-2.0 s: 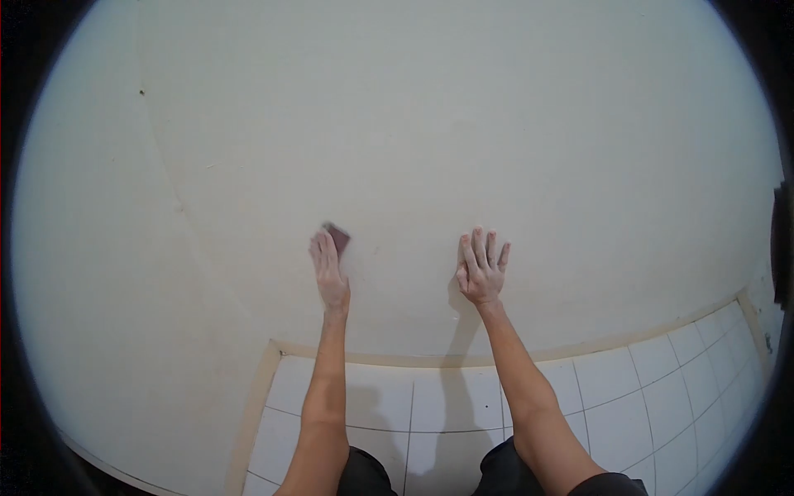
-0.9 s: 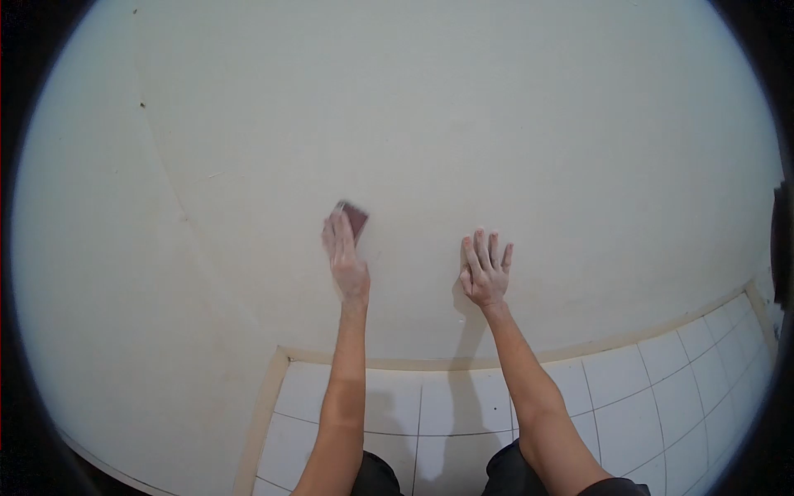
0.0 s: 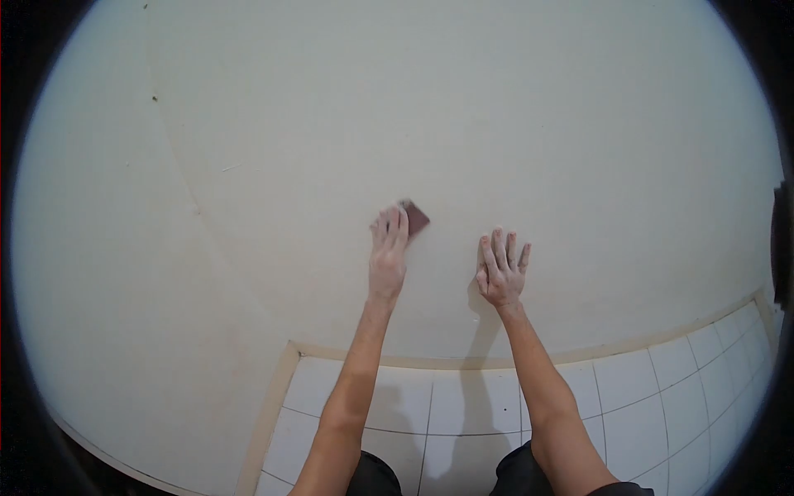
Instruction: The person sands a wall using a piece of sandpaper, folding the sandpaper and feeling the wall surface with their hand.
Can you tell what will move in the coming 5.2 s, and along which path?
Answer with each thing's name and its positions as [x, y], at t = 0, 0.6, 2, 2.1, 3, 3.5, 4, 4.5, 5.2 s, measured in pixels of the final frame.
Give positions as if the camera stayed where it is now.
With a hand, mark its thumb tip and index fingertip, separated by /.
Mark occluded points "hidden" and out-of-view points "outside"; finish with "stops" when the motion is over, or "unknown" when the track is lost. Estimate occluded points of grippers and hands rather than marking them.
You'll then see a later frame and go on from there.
folded maroon sandpaper: [408, 219] [397, 203] [423, 207] [359, 204] [314, 229] [346, 187] [438, 197] [436, 190] [389, 175]
left hand: [387, 250]/[398, 216] [382, 242]/[389, 198] [424, 233]/[411, 197] [380, 226]/[354, 199] [341, 232]/[311, 218] [334, 195]/[340, 186] [418, 197]/[420, 181] [406, 198]/[391, 173] [367, 190]/[372, 185]
right hand: [484, 265]/[484, 235] [485, 265]/[486, 234] [485, 265]/[486, 235] [485, 265]/[486, 235] [489, 267]/[488, 237] [494, 249]/[491, 223] [454, 188]/[452, 186] [461, 189]/[464, 172] [423, 203]/[431, 193]

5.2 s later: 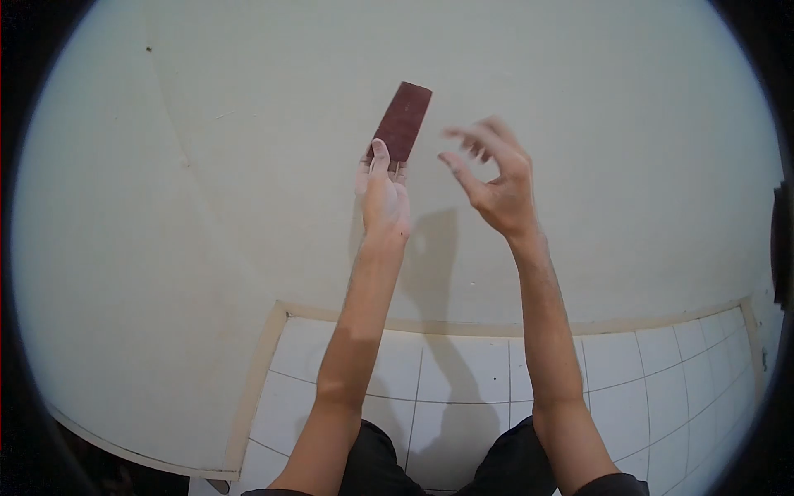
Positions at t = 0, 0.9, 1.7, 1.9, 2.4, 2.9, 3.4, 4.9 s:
folded maroon sandpaper: [399, 125] [383, 124] [455, 122] [495, 111] [487, 177] [511, 138] [479, 142] [410, 66]
left hand: [376, 139]/[379, 136] [361, 145]/[362, 145] [447, 150]/[443, 150] [452, 149]/[447, 140] [417, 135]/[419, 130] [414, 134]/[414, 130] [410, 182]/[383, 116] [419, 196]/[368, 125]
right hand: [442, 154]/[450, 144] [419, 227]/[435, 219] [464, 145]/[479, 105] [503, 132]/[510, 104] [488, 199]/[474, 174] [501, 182]/[505, 144] [464, 193]/[473, 153] [437, 111]/[406, 75]

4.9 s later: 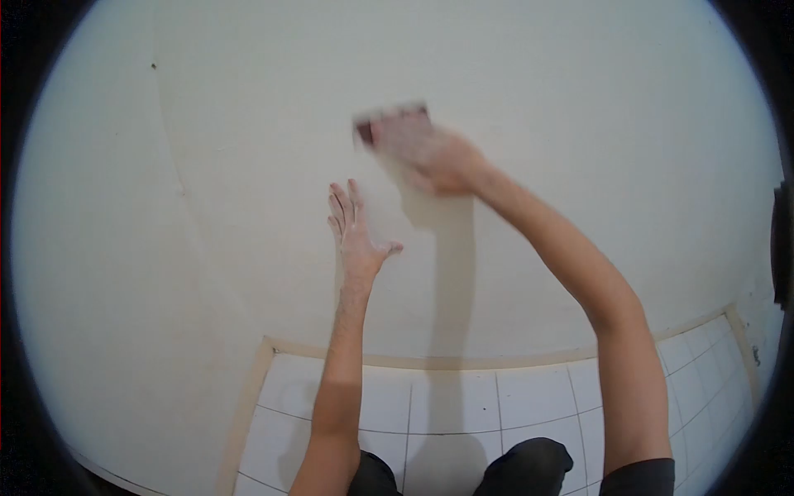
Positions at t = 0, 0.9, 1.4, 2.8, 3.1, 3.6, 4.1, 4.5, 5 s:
folded maroon sandpaper: [391, 125] [447, 294] [528, 28] [423, 226] [470, 36] [453, 209] [427, 221] [475, 88] [445, 281]
left hand: [398, 245]/[351, 180] [399, 251]/[358, 184] [398, 244]/[359, 184] [374, 226]/[359, 186] stops
right hand: [415, 168]/[387, 135] [473, 306]/[439, 292] [510, 69]/[509, 28] [454, 246]/[416, 226] [461, 88]/[455, 41] [474, 224]/[448, 217] [455, 250]/[420, 233] [478, 138]/[451, 106] [469, 290]/[440, 288]

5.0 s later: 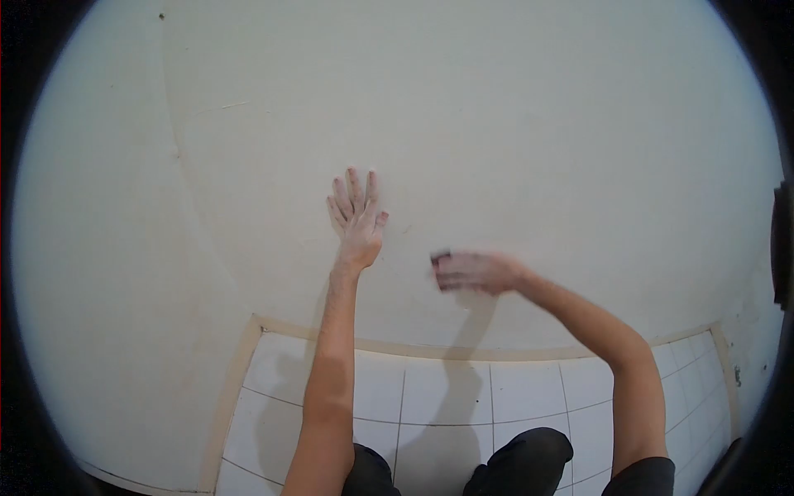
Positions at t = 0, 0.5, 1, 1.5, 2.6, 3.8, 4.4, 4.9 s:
folded maroon sandpaper: [445, 272] [435, 281] [491, 73] [450, 105] [425, 286] [487, 43] [440, 123] [429, 291]
right hand: [468, 282]/[441, 278] [455, 286]/[430, 279] [482, 131]/[470, 94] [452, 161]/[434, 122] [446, 282]/[420, 265] [478, 95]/[466, 53] [461, 170]/[437, 148] [458, 306]/[426, 297]

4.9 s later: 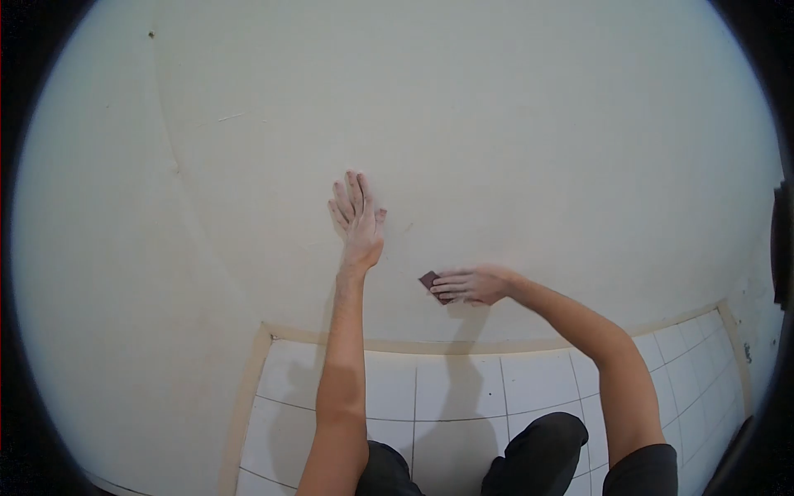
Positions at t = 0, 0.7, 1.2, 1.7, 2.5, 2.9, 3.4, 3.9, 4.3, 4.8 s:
folded maroon sandpaper: [435, 288] [437, 298] [436, 113] [419, 204] [327, 164] [321, 169] [426, 77] [387, 279] [450, 20] [334, 194]
left hand: [380, 209]/[360, 173] [375, 213]/[359, 173] [372, 211]/[357, 177] [364, 209]/[355, 174] [326, 247]/[293, 243] [331, 260]/[301, 254] [341, 264]/[304, 254] [328, 261]/[303, 254] stops
right hand: [466, 301]/[434, 293] [465, 313]/[434, 302] [451, 157]/[426, 119] [447, 234]/[417, 212] [366, 186]/[329, 180] [352, 199]/[318, 180] [446, 126]/[415, 94] [418, 297]/[386, 283] [441, 68]/[428, 29] [351, 231]/[329, 204]

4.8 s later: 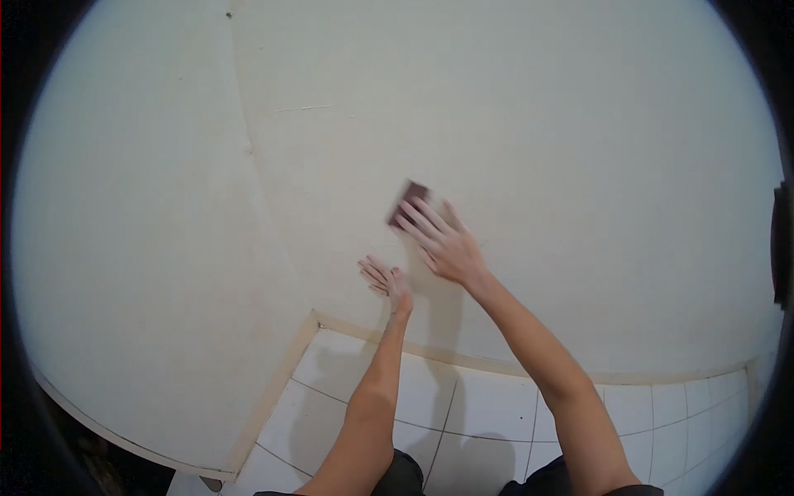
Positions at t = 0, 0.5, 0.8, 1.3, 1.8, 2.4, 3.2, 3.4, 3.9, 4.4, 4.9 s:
folded maroon sandpaper: [408, 206] [503, 210] [490, 212] outside [422, 77] [376, 110] [345, 114] [311, 16] [379, 228] [314, 69] [363, 238]
left hand: [395, 267]/[366, 258] [462, 257]/[447, 230] [495, 257]/[499, 220] [402, 29]/outside [455, 130]/[437, 76] [397, 122]/[375, 84] [365, 127]/[335, 97] [335, 23]/[302, 11] [400, 233]/[368, 211] [333, 75]/[305, 61] [389, 241]/[357, 233]
right hand: [421, 244]/[402, 215] [501, 256]/[496, 218] [537, 260]/[539, 223] [563, 263]/[561, 230] [593, 286]/[593, 250] [550, 263]/[549, 231] stops

